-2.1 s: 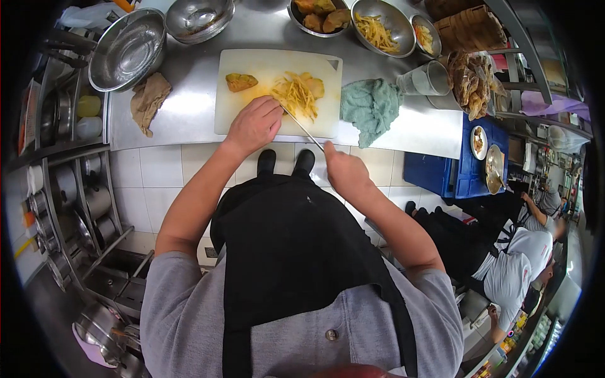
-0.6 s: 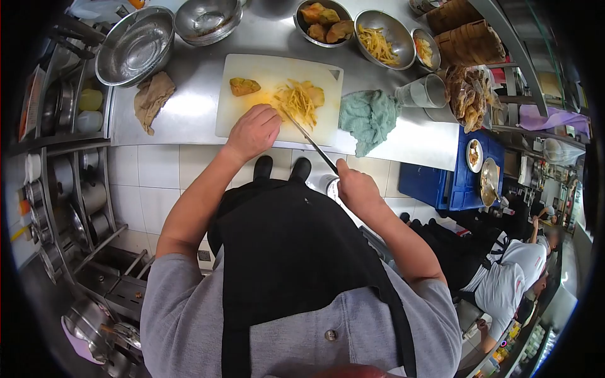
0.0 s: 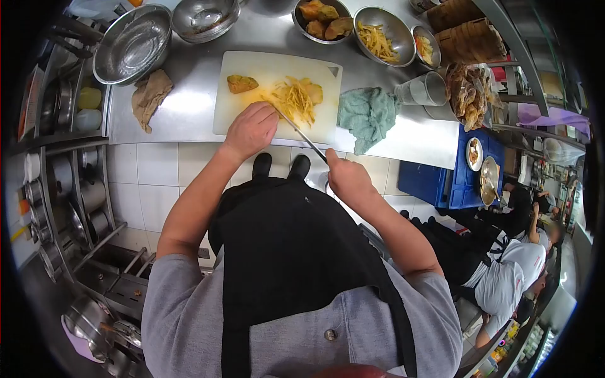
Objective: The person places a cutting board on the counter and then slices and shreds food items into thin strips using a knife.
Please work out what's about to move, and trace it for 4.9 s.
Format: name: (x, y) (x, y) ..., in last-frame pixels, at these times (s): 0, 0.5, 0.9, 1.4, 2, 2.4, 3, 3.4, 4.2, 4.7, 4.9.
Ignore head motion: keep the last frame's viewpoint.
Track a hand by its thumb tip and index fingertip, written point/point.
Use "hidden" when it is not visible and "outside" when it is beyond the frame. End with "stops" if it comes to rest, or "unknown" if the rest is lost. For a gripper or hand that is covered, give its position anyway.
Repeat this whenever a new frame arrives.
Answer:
kitchen knife: (303, 136) (299, 133) (304, 137) (304, 138) (307, 139) (301, 135) (301, 137) (300, 135) (303, 136) (308, 119) (312, 122)
stack of yellow vegetable slices: (315, 93) (315, 93) (315, 93) (315, 93) (315, 93) (315, 93) (315, 89) (316, 85) (307, 63) (269, 78) (286, 101)
left hand: (274, 121)/(276, 117) (274, 122)/(276, 118) (273, 121)/(276, 116) (272, 121)/(276, 116) (272, 122)/(272, 119) (272, 122)/(273, 117) (312, 93)/(315, 87) (314, 84)/(313, 78) (301, 71)/(301, 59) (267, 87)/(263, 78) (276, 101)/(281, 96)
right hand: (333, 172)/(333, 161) (330, 168)/(326, 155) (336, 169)/(335, 159) (339, 172)/(335, 161) (341, 173)/(338, 162) (336, 169)/(331, 157) (326, 168)/(325, 156) (325, 169)/(325, 156) (328, 166)/(327, 156) (336, 154)/(335, 145) (335, 159)/(335, 147)

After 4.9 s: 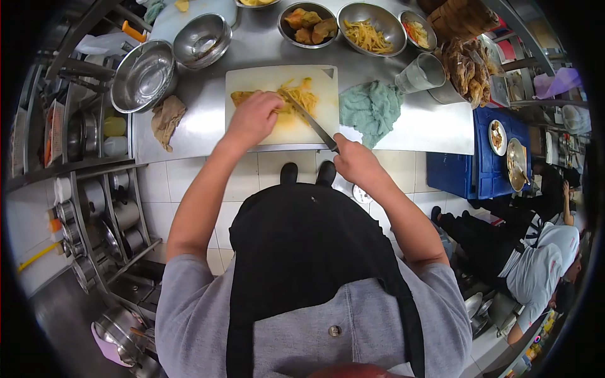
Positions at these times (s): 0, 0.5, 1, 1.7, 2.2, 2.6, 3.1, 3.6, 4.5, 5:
kitchen knife: (314, 124) (312, 131) (312, 129) (311, 129) (313, 129) (308, 128) (313, 134) (305, 121) (312, 133) (301, 125)
left hand: (274, 109)/(277, 104) (278, 124)/(277, 114) (271, 117)/(268, 109) (271, 115)/(271, 106) (274, 113)/(276, 106) (281, 122)/(284, 111) stops
right hand: (340, 156)/(340, 145) (339, 160)/(338, 152) (340, 159)/(339, 151) (340, 161)/(339, 152) (341, 160)/(340, 152) (338, 160)/(337, 153) (343, 168)/(341, 155) (335, 156)/(335, 148) (345, 169)/(342, 156) (336, 157)/(333, 149)

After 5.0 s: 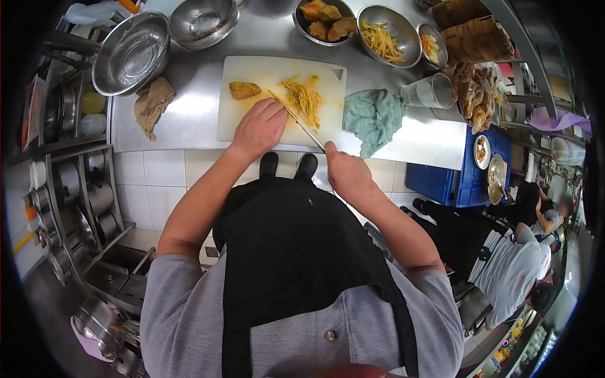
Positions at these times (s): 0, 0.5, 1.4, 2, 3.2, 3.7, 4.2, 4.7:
kitchen knife: (303, 127) (318, 140) (307, 132) (313, 137) (313, 142) (300, 129) (306, 136) (313, 144)
right hand: (336, 165)/(334, 156) (347, 179)/(345, 168) (339, 171)/(337, 159) (346, 176)/(343, 164) (343, 180)/(340, 167) (322, 162)/(323, 156) (335, 174)/(335, 165) (347, 185)/(345, 171)

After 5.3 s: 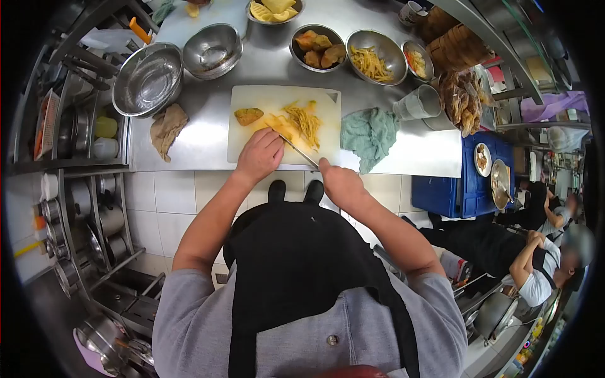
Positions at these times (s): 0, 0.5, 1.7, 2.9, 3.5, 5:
kitchen knife: (299, 149) (318, 164) (298, 150) (315, 164) (315, 148) (318, 157)
left hand: (280, 144)/(281, 140) (280, 147)/(281, 144) (280, 147)/(279, 144) (275, 149)/(276, 144) (288, 153)/(292, 143) (314, 98)/(312, 96)
right hand: (331, 181)/(329, 171) (351, 194)/(349, 185) (332, 175)/(328, 166) (352, 188)/(347, 180) (350, 171)/(348, 164) (337, 180)/(339, 177)

